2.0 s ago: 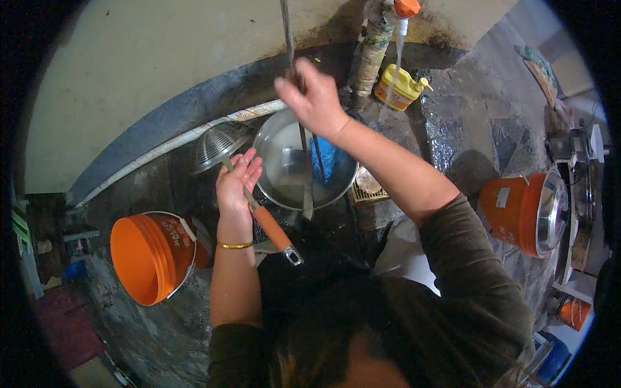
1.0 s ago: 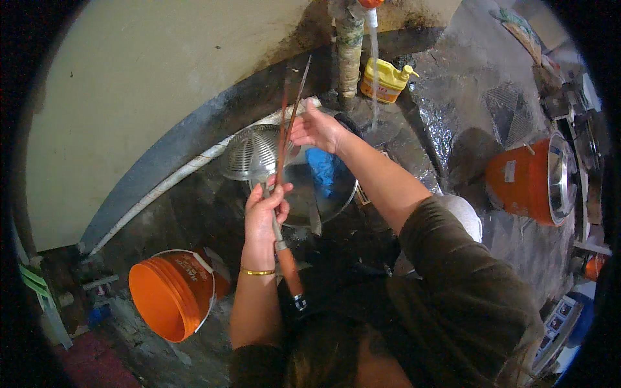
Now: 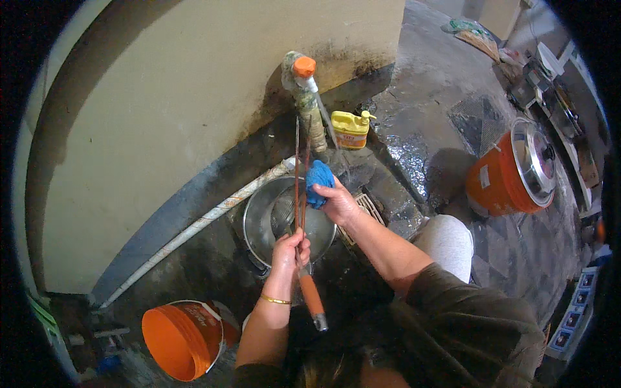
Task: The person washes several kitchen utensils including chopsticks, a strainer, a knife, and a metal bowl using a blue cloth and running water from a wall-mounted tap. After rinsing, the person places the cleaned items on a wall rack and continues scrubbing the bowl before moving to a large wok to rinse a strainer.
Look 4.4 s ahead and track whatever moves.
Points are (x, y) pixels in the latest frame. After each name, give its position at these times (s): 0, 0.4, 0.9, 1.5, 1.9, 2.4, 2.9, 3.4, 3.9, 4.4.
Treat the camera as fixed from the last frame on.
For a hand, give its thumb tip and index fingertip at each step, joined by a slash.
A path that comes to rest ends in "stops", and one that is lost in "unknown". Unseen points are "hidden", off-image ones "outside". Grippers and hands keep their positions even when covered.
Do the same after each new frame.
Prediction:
metal strainer with orange handle: (289, 213) (282, 206) (280, 211) (282, 202) (261, 211) (255, 207) (288, 201) (295, 203) (326, 145) (339, 128)
pair of long wooden chopsticks: (302, 184) (304, 193) (318, 205) (318, 198) (298, 185) (285, 186) (297, 184) (312, 199) (384, 163) (380, 170)
blue cloth: (319, 182) (314, 181) (330, 159) (331, 159) (346, 145) (311, 198) (329, 194) stops
left hand: (299, 226)/(303, 234) (305, 228)/(303, 236) (305, 252)/(305, 260) (305, 244)/(304, 250) (280, 253)/(283, 258) (275, 241)/(279, 248) (295, 241)/(298, 248) (311, 243)/(315, 245) (332, 183)/(335, 183) (330, 152)/(342, 163)
right hand: (316, 183)/(315, 166) (309, 183)/(309, 173) (323, 144)/(332, 139) (327, 142)/(336, 138) (330, 139)/(339, 137) (291, 196)/(291, 190) (326, 121)/(317, 124) (313, 126)/(311, 134) (370, 111)/(368, 116) (366, 127)/(363, 132)

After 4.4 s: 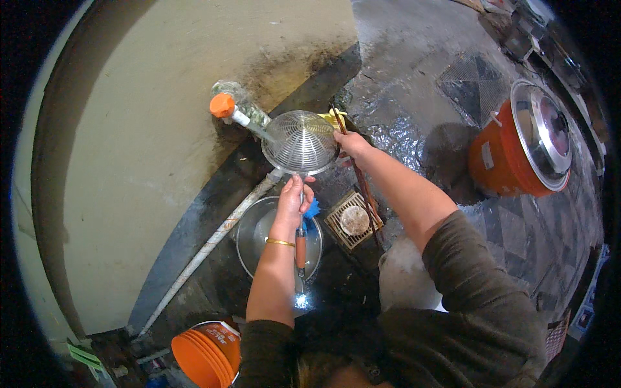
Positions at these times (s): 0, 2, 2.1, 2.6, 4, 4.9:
metal strainer with orange handle: (300, 145) (290, 159) (289, 170) (273, 162) (293, 151) (220, 195)
pair of long wooden chopsticks: (359, 177) (323, 175) (315, 177) (351, 177) (365, 152) (269, 161)
left hand: (294, 174)/(311, 181) (318, 180)/(275, 168) (316, 181)/(270, 176) (291, 182)/(288, 178) (269, 162)/(261, 154) (245, 175)/(265, 158)
right hand: (333, 132)/(333, 137) (290, 158)/(290, 156) (276, 167)/(280, 167) (319, 192)/(330, 191) (342, 162)/(344, 165) (257, 172)/(266, 178)

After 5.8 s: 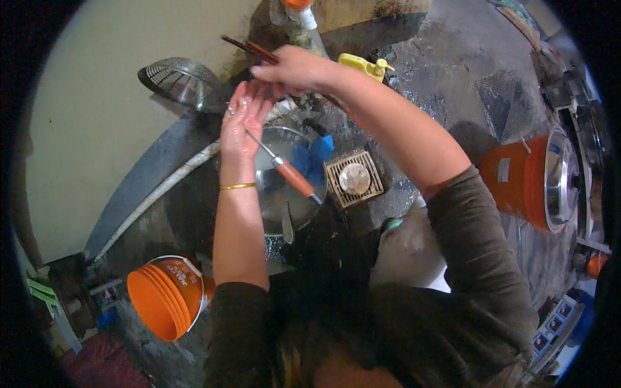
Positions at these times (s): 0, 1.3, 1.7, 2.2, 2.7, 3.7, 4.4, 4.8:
metal strainer with orange handle: (189, 87) (178, 170) (180, 167) (181, 171) (183, 178) (190, 168) (188, 173) (195, 176)
pair of long wooden chopsticks: (286, 70) (201, 196) (206, 189) (208, 185) (207, 184) (212, 179) (209, 178) (232, 178)
steel cleaver: (286, 213) (289, 138) (337, 104) (336, 105) (346, 120) (355, 82) (290, 93) (256, 109)
left hand: (240, 98)/(243, 82) (197, 175)/(216, 171) (203, 168)/(215, 163) (208, 165)/(216, 160) (211, 164)/(218, 160) (219, 161)/(224, 156) (217, 161)/(222, 156) (222, 154)/(231, 151)
right hand: (252, 76)/(273, 90) (320, 136)/(322, 143) (361, 138)/(353, 129) (367, 133)/(364, 126) (382, 133)/(377, 128) (407, 104)/(388, 91) (354, 94)/(344, 90) (337, 100)/(321, 95)

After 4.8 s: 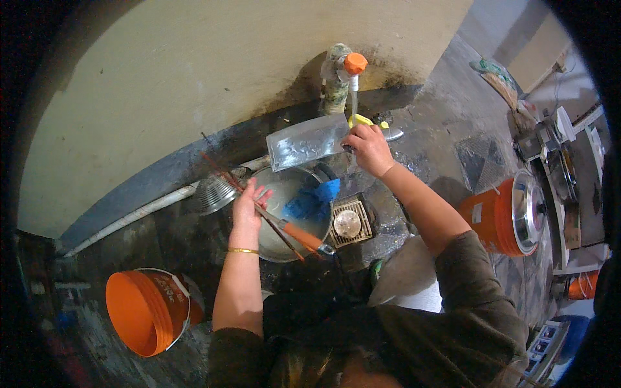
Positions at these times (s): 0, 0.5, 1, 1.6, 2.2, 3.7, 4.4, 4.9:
metal strainer with orange handle: (218, 192) (262, 168) (254, 159) (167, 216) (174, 249) hidden hidden hidden
pair of long wooden chopsticks: (252, 202) (296, 179) (295, 164) (203, 218) (196, 239) hidden hidden hidden
steel cleaver: (310, 142) (332, 143) (335, 143) (252, 191) (224, 192) hidden hidden hidden
left hand: (250, 178)/(254, 177) (298, 149)/(301, 150) (310, 153)/(302, 152) (215, 205)/(213, 203) (194, 223)/(194, 224) unknown
right hand: (357, 149)/(346, 143) (377, 153)/(368, 150) (369, 90)/(368, 62) (347, 67)/(351, 63) (302, 183)/(270, 167) unknown

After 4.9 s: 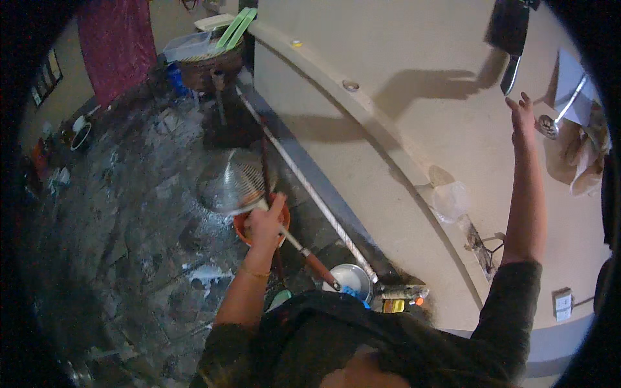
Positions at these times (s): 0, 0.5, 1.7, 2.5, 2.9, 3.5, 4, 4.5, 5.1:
metal strainer with orange handle: (236, 182) (268, 148) (360, 198) (465, 73) (445, 53) (417, 48) stops
pair of long wooden chopsticks: (270, 199) (312, 156) hidden (252, 191) (241, 175) (245, 186) (288, 183) (369, 267) (380, 272)
left hand: (280, 200)/(279, 210) (323, 162)/(326, 171) (381, 216)/(377, 207) (272, 194)/(272, 201) (266, 174)/(267, 181) (254, 182)/(253, 184) (300, 174)/(305, 182) (366, 233)/(374, 241) (393, 292)/(395, 300)
right hand: (509, 96)/(523, 93) (354, 258)/(349, 231) (466, 181)/(455, 183) (479, 0)/(473, 5) outside (458, 30)/(463, 29) (438, 251)/(436, 247) (398, 319)/(385, 310) (389, 320)/(378, 318)

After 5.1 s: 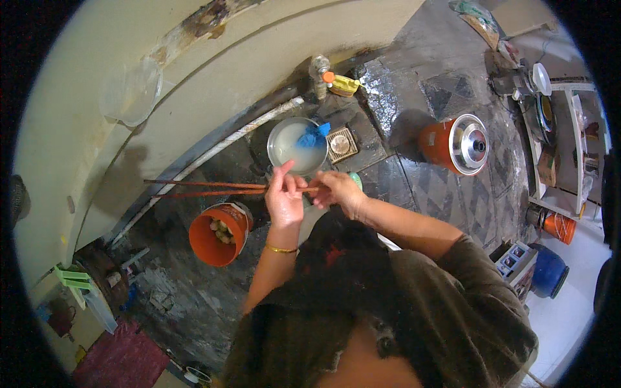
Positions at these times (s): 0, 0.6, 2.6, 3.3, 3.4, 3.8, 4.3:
pair of long wooden chopsticks: (238, 189) (247, 180) (260, 171) stops
blue cloth: (311, 137) (313, 137) (306, 150) (295, 132) (301, 136) (281, 151) (308, 155)
left hand: (273, 168)/(290, 161) (259, 183)/(263, 186) (269, 169)/(275, 170) (270, 169)/(276, 169) (270, 169)/(275, 168) stops
right hand: (319, 174)/(312, 185) (325, 137)/(321, 131) (311, 157)/(302, 148) (298, 135)/(294, 128) (293, 133)/(293, 129) (274, 166)/(273, 163) (319, 158)/(316, 151)

